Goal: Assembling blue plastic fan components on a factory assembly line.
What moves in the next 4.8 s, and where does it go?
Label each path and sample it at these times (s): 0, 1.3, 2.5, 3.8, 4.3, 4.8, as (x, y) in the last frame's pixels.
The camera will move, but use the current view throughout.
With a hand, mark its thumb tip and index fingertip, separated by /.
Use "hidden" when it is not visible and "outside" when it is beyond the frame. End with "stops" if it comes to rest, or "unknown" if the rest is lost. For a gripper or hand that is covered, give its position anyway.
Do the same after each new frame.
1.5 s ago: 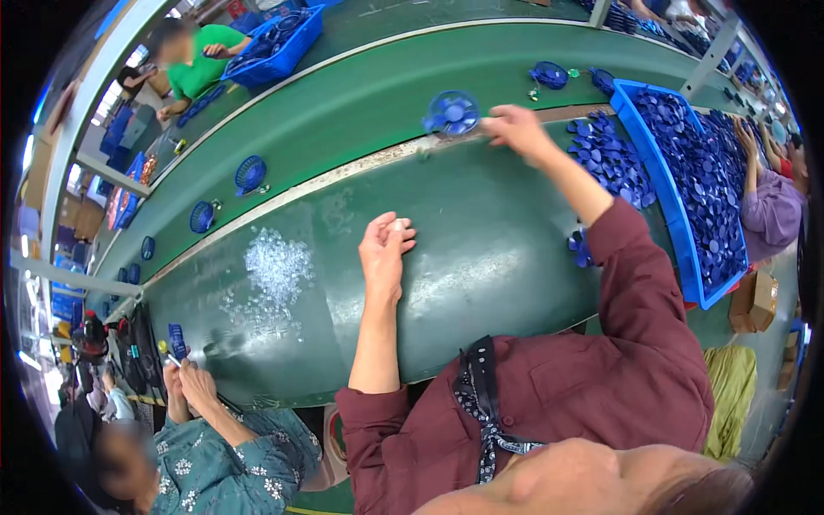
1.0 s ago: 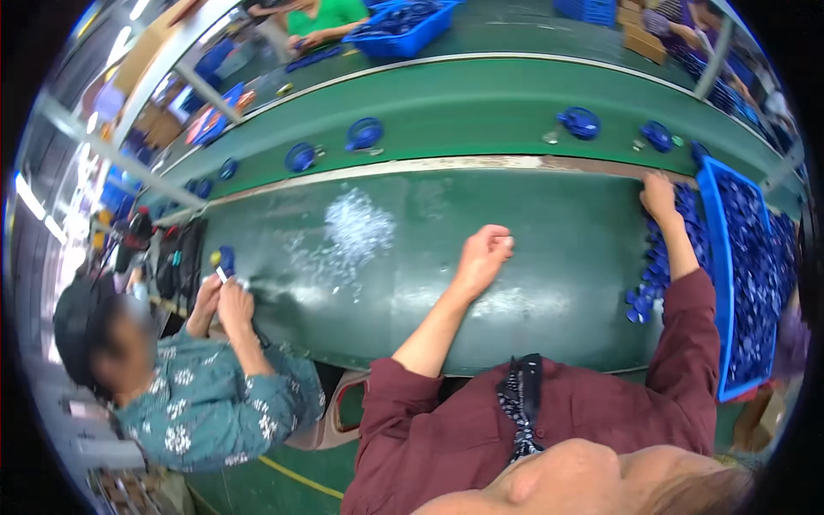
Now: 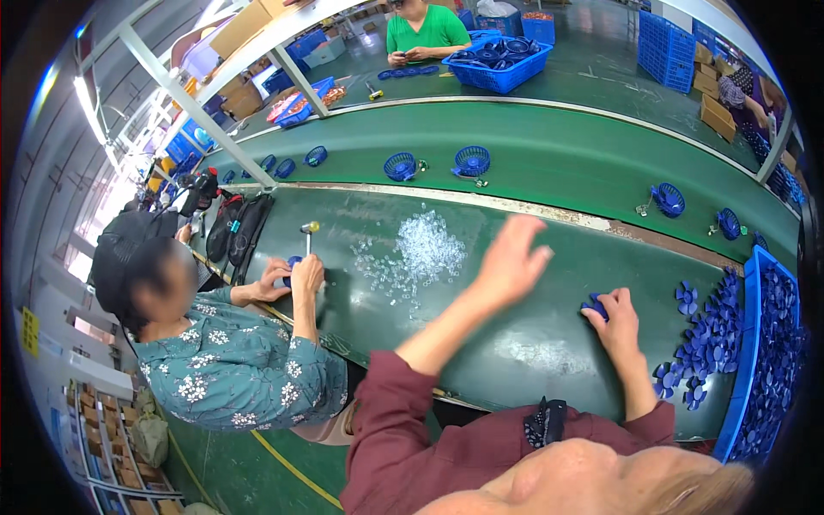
blue fan housing with wired circuit board: (471, 161) (510, 181) (596, 281) (601, 313) (681, 198) (681, 198)
blue fan housing with wired circuit board: (400, 166) (460, 165) (504, 263) (504, 263) (518, 273) (551, 297)
blue plastic fan blade: (596, 306) (604, 303) (644, 292) (603, 311) (681, 198) (681, 198)
blue plastic fan blade: (686, 299) (686, 299) (686, 299) (686, 299) (679, 288) (609, 328)
left hand: (545, 254)/(539, 225) (483, 171)/(486, 164) (563, 281)/(571, 288) (575, 307)/(570, 304) (546, 283)/(538, 258) (549, 297)/(553, 274)
right hand: (588, 315)/(602, 300) (580, 315)/(595, 298) (621, 304)/(631, 290) (576, 318)/(579, 312) (678, 297)/(680, 284) (620, 322)/(616, 309)

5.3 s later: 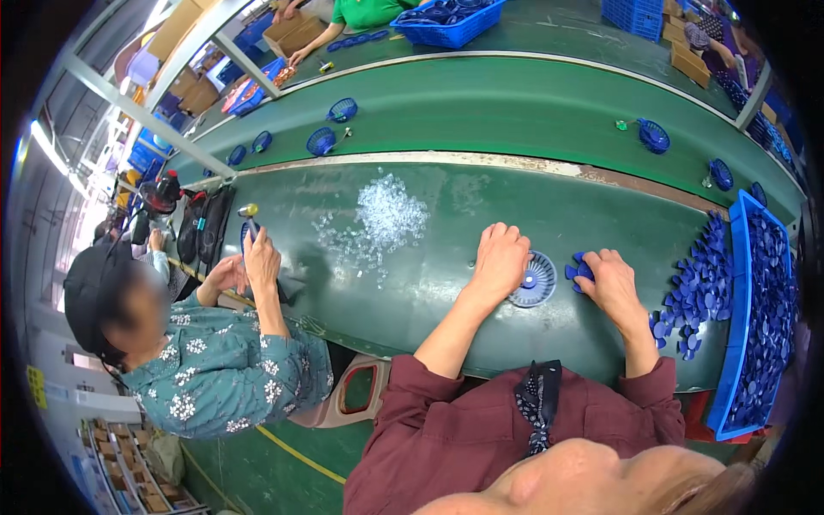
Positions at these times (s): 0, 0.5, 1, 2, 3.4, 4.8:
blue fan housing with wired circuit board: (530, 278) (550, 250) (557, 251) (567, 261) (679, 155) (679, 155)
blue plastic fan blade: (581, 272) (573, 262) (555, 260) (568, 260) (679, 155) (679, 155)
blue plastic fan blade: hidden hidden hidden hidden (699, 205) (567, 275)
left hand: (525, 258)/(525, 247) (540, 236)/(542, 244) (547, 236)/(558, 246) (561, 258)/(551, 247) (541, 267)/(540, 261) (562, 263)/(559, 247)
right hand: (585, 284)/(588, 263) (576, 274)/(585, 246) (567, 274)/(574, 249) (562, 266)/(569, 258) (695, 207)/(708, 199) (579, 264)/(581, 255)

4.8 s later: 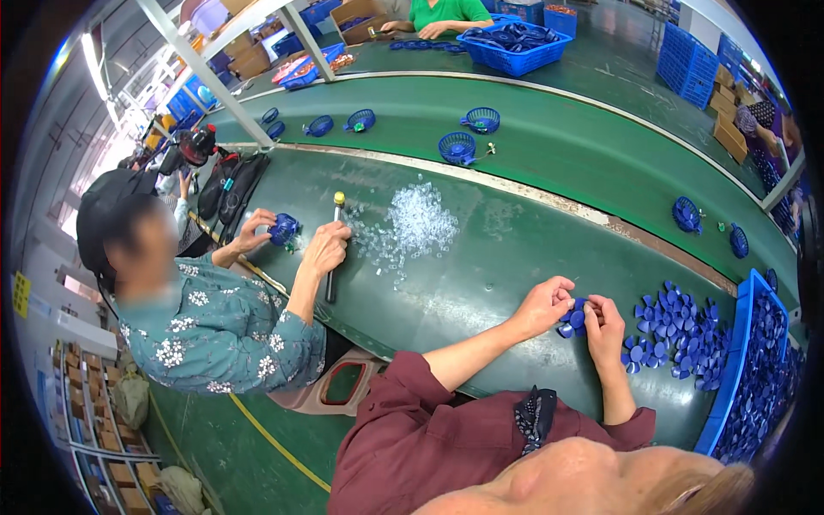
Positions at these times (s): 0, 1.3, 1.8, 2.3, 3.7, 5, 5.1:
blue fan housing with wired circuit board: (457, 148) (457, 148) (457, 148) (457, 148) (547, 175) (488, 297) (488, 297)
blue fan housing with wired circuit board: (482, 120) (482, 120) (482, 120) (482, 120) (567, 140) (531, 271) (531, 271)
blue plastic fan blade: (575, 317) (574, 316) (577, 310) (582, 306) (580, 302) (583, 292) (583, 293)
left hand: (573, 304)/(573, 288) (570, 303)/(571, 294) (570, 296)/(572, 292) (569, 298)/(571, 292) (539, 156)/(541, 144) (499, 248)/(502, 242) (517, 245)/(517, 231)
right hand: (589, 308)/(592, 300) (571, 324)/(582, 303) (574, 319)/(585, 303) (583, 310)/(591, 298) (578, 307)/(587, 298) (586, 297)/(592, 288) (585, 299)/(591, 291)

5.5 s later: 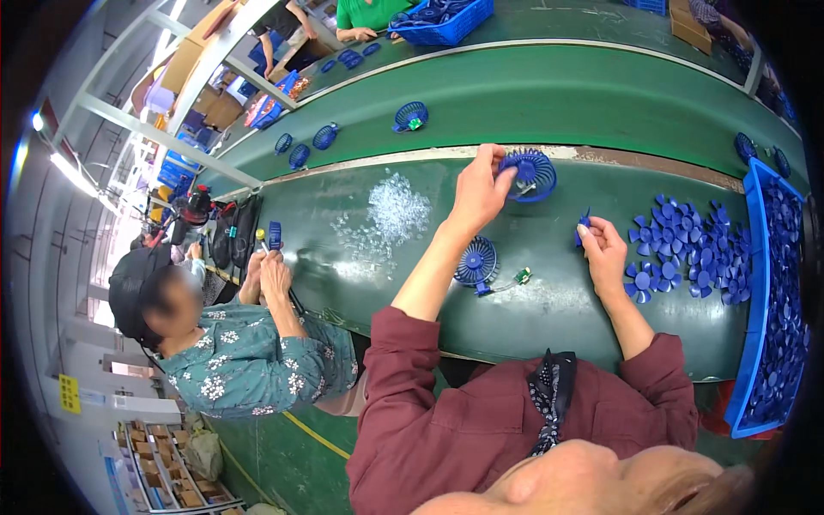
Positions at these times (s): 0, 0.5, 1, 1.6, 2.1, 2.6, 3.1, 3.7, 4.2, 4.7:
blue fan housing with wired circuit board: (527, 175) (503, 188) (506, 190) (560, 235) (559, 233) (567, 238) (632, 97) stops
blue fan housing with wired circuit board: (411, 116) (411, 116) (411, 116) (411, 116) (411, 116) (411, 116) (411, 116) (411, 116) (502, 104) (514, 113)
blue plastic fan blade: (583, 229) (576, 230) (576, 231) (560, 229) (559, 227) (568, 236) (632, 97) stops
blue plastic fan blade: hidden hidden hidden (645, 233) (645, 233) (645, 233) (639, 234) (592, 228) (581, 234) (586, 239)
left hand: (513, 171)/(503, 155) (492, 195)/(480, 183) (502, 196)/(500, 189) (541, 228)/(552, 237) (558, 248)/(554, 236) (549, 238)/(540, 218) (539, 235)/(538, 224) (559, 245)/(558, 225) (490, 106)/(475, 108) (493, 107)/(489, 103)
right hand: (581, 231)/(586, 222) (579, 230)/(581, 220) (576, 235)/(581, 226) (569, 262)/(576, 235) (567, 263)/(573, 235) (564, 244)/(573, 243) (636, 245)/(630, 225) (616, 234)/(615, 211) (579, 252)/(585, 230) (588, 254)/(592, 238)

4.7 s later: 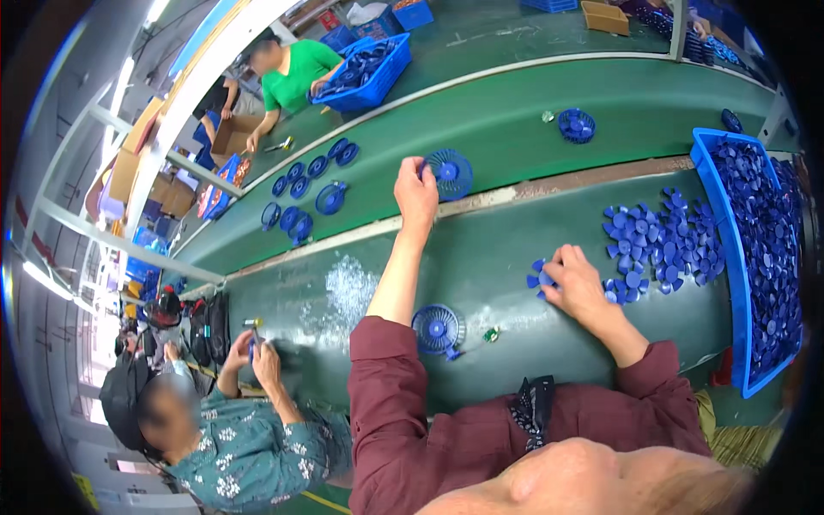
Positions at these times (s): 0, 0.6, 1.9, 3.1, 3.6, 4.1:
blue fan housing with wired circuit board: (436, 330) (436, 330) (436, 330) (496, 279) (503, 292) (518, 293)
blue fan housing with wired circuit board: (445, 174) (500, 295) (538, 232) (647, 130) stops
blue plastic fan blade: (543, 278) (564, 257) (539, 225) (647, 130) stops
blue plastic fan blade: (609, 300) (609, 300) (609, 300) (570, 280) (501, 290) (517, 294)
left hand: (426, 167)/(421, 164) (480, 264)/(498, 269) (489, 279)/(478, 259) (479, 262)/(498, 265) (509, 279)/(509, 269) (514, 282)/(507, 267)
right hand: (549, 290)/(550, 274) (565, 263)/(574, 239) (551, 221)/(556, 224) (575, 290)/(579, 265) (518, 299)/(513, 274) (525, 289)/(540, 273)

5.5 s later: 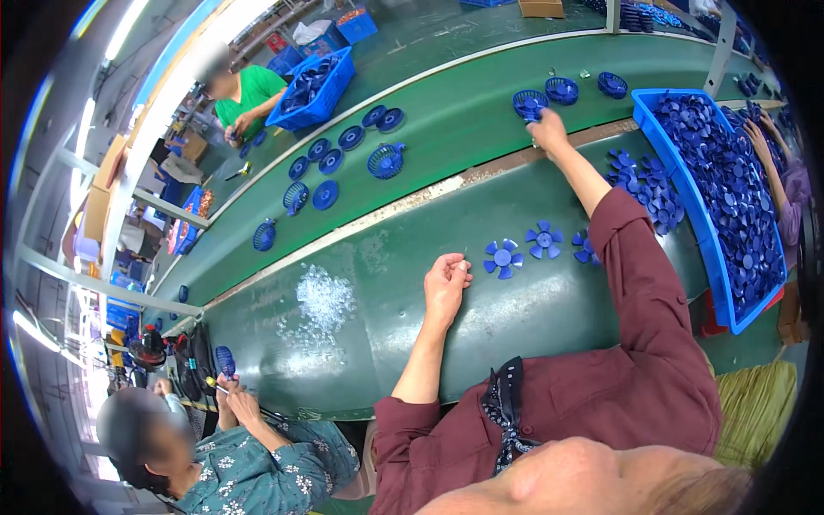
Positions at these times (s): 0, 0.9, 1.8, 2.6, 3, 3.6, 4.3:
blue fan housing with wired circuit board: (530, 104) (554, 115) stops
blue fan housing with wired circuit board: (385, 161) (408, 172) (450, 264) (466, 275) (480, 265) (519, 106) (519, 106)
blue plastic fan blade: (530, 104) (554, 115) stops
blue plastic fan blade: (502, 257) (493, 264) (508, 272) (469, 274) (481, 264) (519, 106) (519, 106)
blue plastic fan blade: (543, 239) (543, 239) (543, 239) (543, 239) (543, 239) (532, 237) (500, 246)
left hand: (464, 264)/(464, 258) (420, 188)/(419, 181) (436, 250)/(442, 254) (467, 267)/(464, 256) (468, 264)/(462, 254) (464, 269)/(464, 262) (381, 171)/(367, 155)
right hand: (526, 127)/(535, 110) (501, 290)/(491, 273) (515, 278)/(508, 260) (485, 271)/(479, 242) (487, 259)/(497, 253) (539, 251)/(527, 237) (505, 245)/(501, 233)

